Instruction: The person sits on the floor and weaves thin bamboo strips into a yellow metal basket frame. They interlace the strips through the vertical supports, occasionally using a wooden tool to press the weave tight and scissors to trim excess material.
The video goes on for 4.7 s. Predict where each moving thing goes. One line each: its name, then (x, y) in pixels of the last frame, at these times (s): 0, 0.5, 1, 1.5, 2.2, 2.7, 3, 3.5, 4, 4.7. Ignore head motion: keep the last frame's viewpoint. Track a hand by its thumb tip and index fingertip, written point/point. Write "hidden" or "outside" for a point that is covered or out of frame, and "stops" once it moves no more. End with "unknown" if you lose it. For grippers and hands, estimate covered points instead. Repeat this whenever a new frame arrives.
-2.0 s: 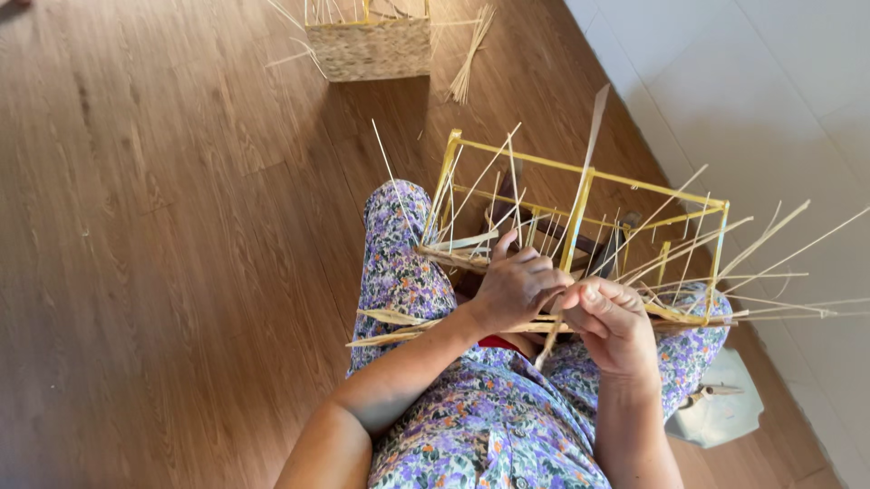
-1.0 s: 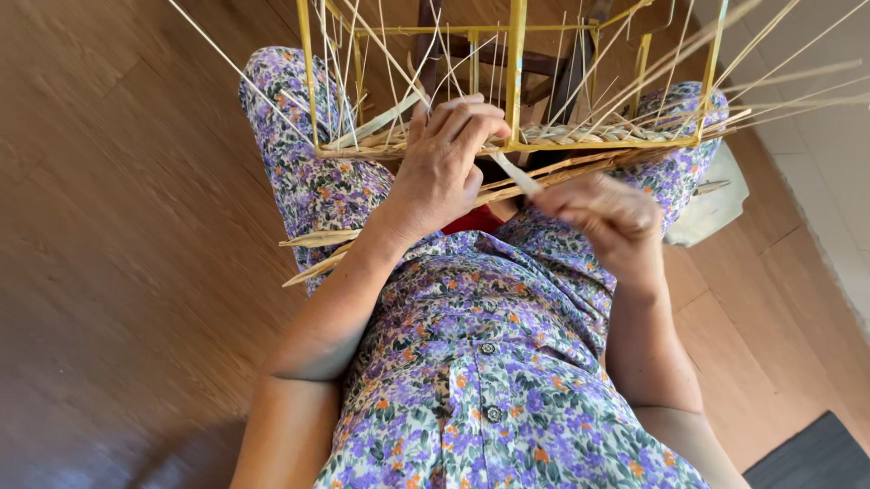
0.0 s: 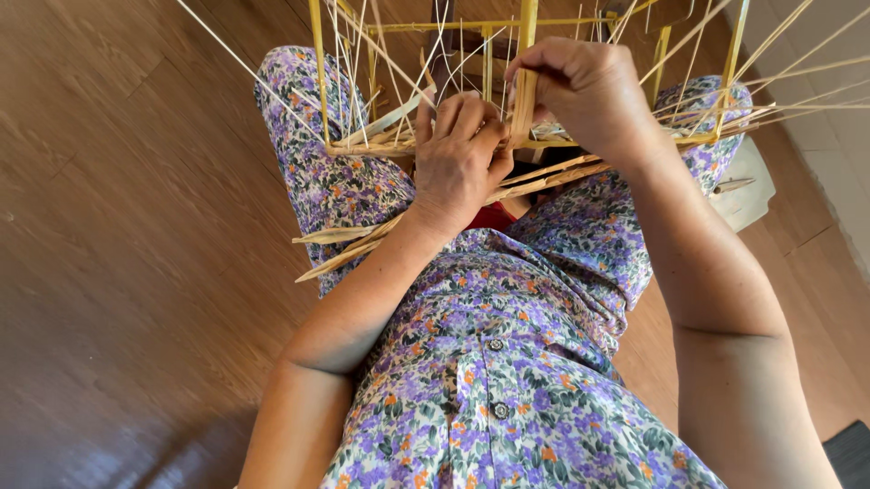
yellow metal basket frame: (523, 68) (540, 55) (540, 49) (546, 44) (532, 52) (529, 48) (523, 48) (527, 45) (511, 45) (516, 55)
flat tan weaving strip: (523, 106) (522, 115) (526, 113) (528, 104) (521, 119) (538, 175) (520, 178) (551, 145) (560, 121) (573, 117)
left hand: (507, 150)/(498, 138) (518, 138)/(499, 122) (513, 141)/(502, 118) (527, 124)/(518, 111) (515, 124)/(502, 122) (518, 122)/(501, 123) (509, 115)/(493, 117) (517, 144)/(515, 125) (515, 128)/(510, 123) (523, 138)/(514, 128)
right hand: (521, 78)/(508, 70) (523, 97)/(504, 84) (517, 105)/(503, 84) (537, 111)/(529, 69) (519, 130)/(508, 139) (557, 214)/(549, 225) (512, 146)/(496, 159) (587, 141)/(569, 176) (580, 145)/(595, 115) (607, 115)/(630, 56)

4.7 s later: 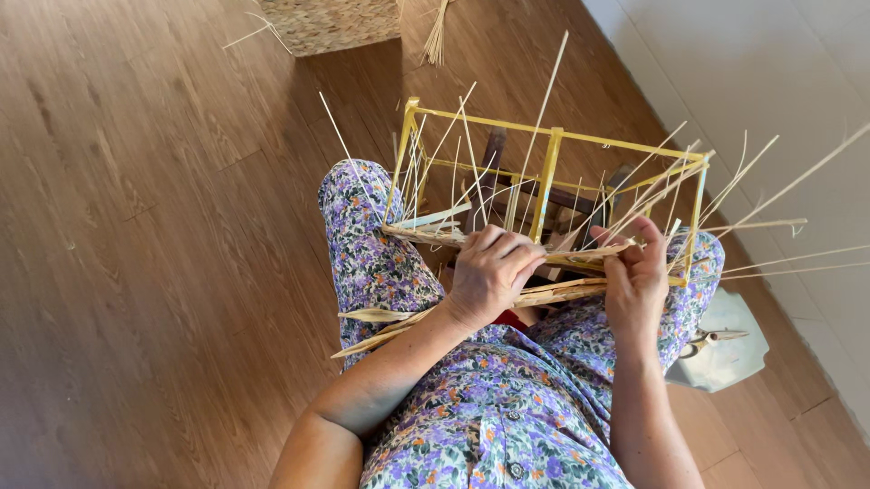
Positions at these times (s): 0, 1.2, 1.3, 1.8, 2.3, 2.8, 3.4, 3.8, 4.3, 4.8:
flat tan weaving strip: (587, 254) (566, 206) (558, 207) (562, 232) (563, 255) (551, 249) (552, 250) (551, 254) (555, 245) (560, 246)
left hand: (544, 263)/(538, 255) (544, 238)/(536, 234) (544, 238)/(536, 233) (541, 270)/(533, 255) (547, 282)/(536, 273) (547, 262)/(531, 239) (548, 260)/(533, 242) (540, 268)/(533, 245) (539, 269)/(531, 258) (547, 262)/(539, 258)
right hand: (615, 257)/(633, 216) (630, 218)/(619, 195) (591, 217)/(576, 201) (576, 217)/(577, 206) (559, 250)/(557, 238) (543, 248)/(544, 239) (543, 248)/(547, 237) (547, 255)/(548, 248) (558, 255)/(548, 250) (672, 280)/(651, 283)

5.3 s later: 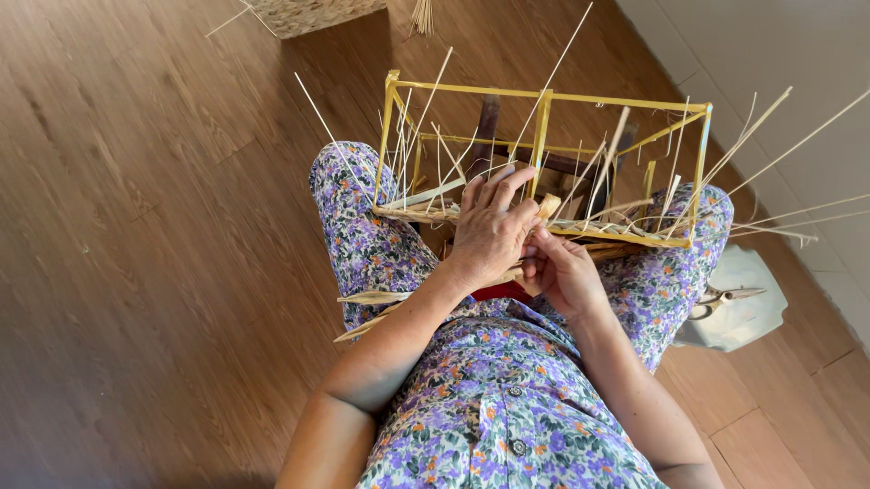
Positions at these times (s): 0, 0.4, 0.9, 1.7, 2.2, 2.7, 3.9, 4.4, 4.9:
flat tan weaving strip: (546, 211) (533, 251) (532, 262) (548, 191) (555, 186) (556, 212) (550, 219) (547, 216) (549, 225)
left hand: (536, 221)/(529, 216) (545, 219)/(534, 205) (528, 238)/(526, 228) (537, 230)/(528, 227) (551, 217)/(541, 211) (553, 241)/(538, 223) (547, 234)/(533, 210) (539, 234)/(528, 219) (544, 225)/(530, 227)
right hand: (543, 228)/(523, 237) (532, 283)/(523, 298) (527, 264)/(515, 284) (638, 223)/(633, 194) (563, 199)/(548, 169) (569, 219)/(560, 202) (555, 228)/(556, 224) (556, 220)/(572, 205) (564, 263)/(548, 257)

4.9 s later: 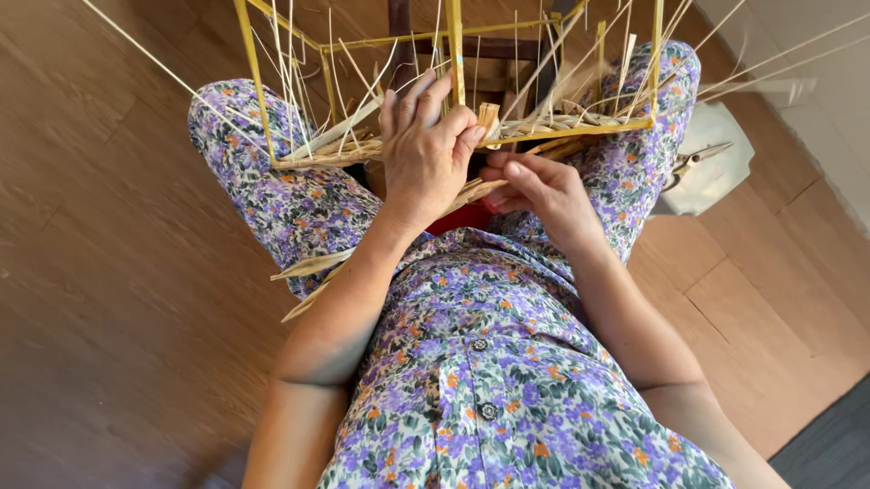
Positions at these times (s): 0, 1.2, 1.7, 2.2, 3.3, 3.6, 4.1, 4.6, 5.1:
yellow metal basket frame: (458, 65) (456, 62) (460, 49) (464, 51) (464, 48) (461, 47) stops
flat tan weaving strip: (487, 125) (504, 166) (515, 126) (501, 66) (505, 111) (496, 117) (499, 110) (496, 110) (495, 124)
left hand: (481, 127)/(466, 132) (491, 132)/(486, 132) (504, 134)/(487, 121) (502, 101)/(484, 107) (502, 136)/(477, 113) (482, 114)/(472, 108) (494, 130)/(483, 120) (500, 125)/(485, 125) (493, 117)/(479, 119)
right hand: (512, 167)/(493, 164) (521, 188)/(515, 210) (550, 103)/(527, 123) (527, 98)/(516, 90) (502, 111)/(495, 90) (497, 109)/(490, 89) (499, 116)/(498, 102) (561, 82)/(554, 81) (501, 120)/(485, 134)

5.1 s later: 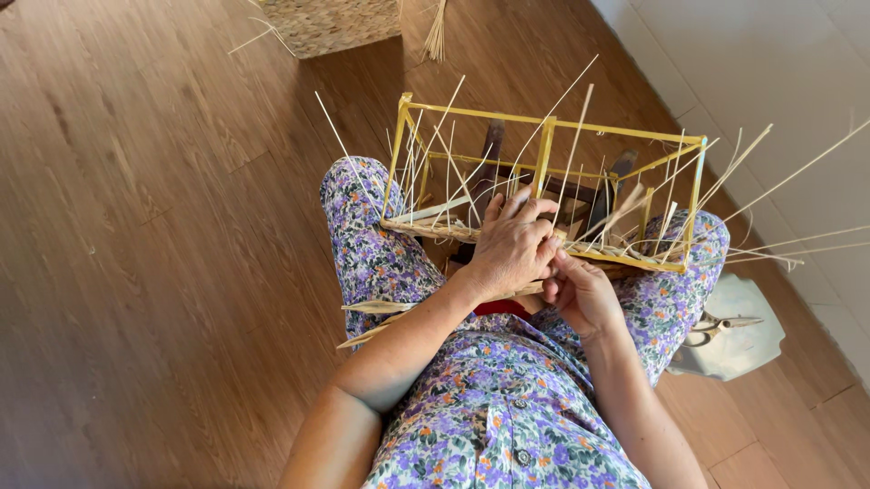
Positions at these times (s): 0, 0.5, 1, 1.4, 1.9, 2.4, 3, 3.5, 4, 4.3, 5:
flat tan weaving strip: (557, 247) (563, 269) (565, 267) (576, 251) (578, 217) (561, 244) (560, 250) (560, 255) (568, 253) (566, 259) (562, 273)
left hand: (557, 241)/(545, 240) (565, 248)/(545, 242) (559, 263)/(555, 250) (565, 260)/(562, 250) (570, 253)/(556, 251) (560, 263)/(552, 254) (561, 277)/(550, 255) (556, 268)/(546, 246) (565, 256)/(559, 252) (569, 251)/(559, 252) (564, 260)/(563, 254)
right hand: (562, 246)/(547, 253) (570, 282)/(560, 300) (577, 284)/(568, 302) (595, 261)/(604, 244) (582, 275)/(574, 257) (571, 237)/(563, 223) (579, 241)/(577, 232) (571, 251)/(577, 244) (613, 264)/(614, 261) (575, 270)/(561, 281) (563, 289)/(554, 309)

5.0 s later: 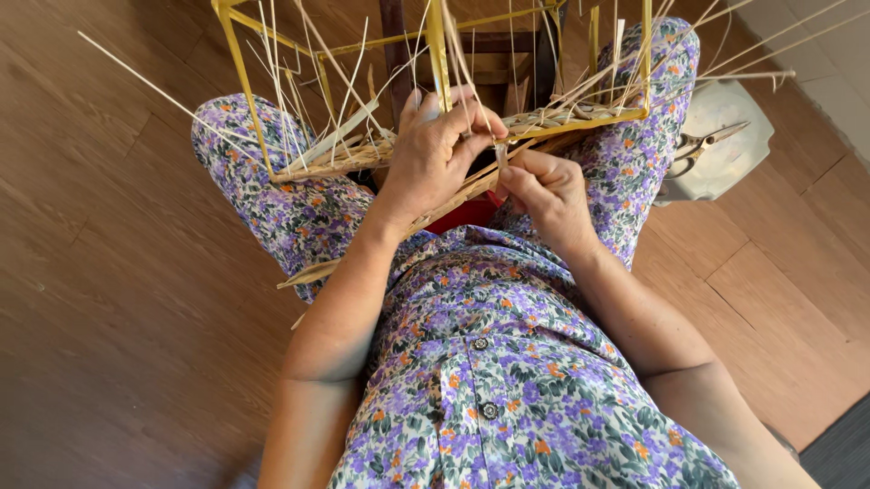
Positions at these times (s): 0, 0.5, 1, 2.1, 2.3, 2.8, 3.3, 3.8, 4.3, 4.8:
flat tan weaving strip: (502, 155) (504, 113) (504, 128) (504, 133) (504, 130) (508, 127) (510, 139) (507, 146) (514, 125) hidden
left hand: (497, 140)/(494, 132) (513, 124)/(494, 128) (508, 157)/(487, 132) (506, 137)/(489, 129) (503, 136)/(490, 132) (505, 133)/(493, 131) (504, 129)/(494, 130) (504, 154)/(503, 138) (515, 124)/(495, 131) (506, 127)/(488, 122)
right hand: (507, 173)/(504, 198) (533, 97)/(513, 89) (515, 117)/(514, 106) (508, 132)/(515, 119) (514, 134)/(517, 128) (534, 118)/(534, 107) (518, 146)/(510, 163) (512, 149)/(501, 170) (548, 161)/(542, 155) (480, 178)/(488, 175)

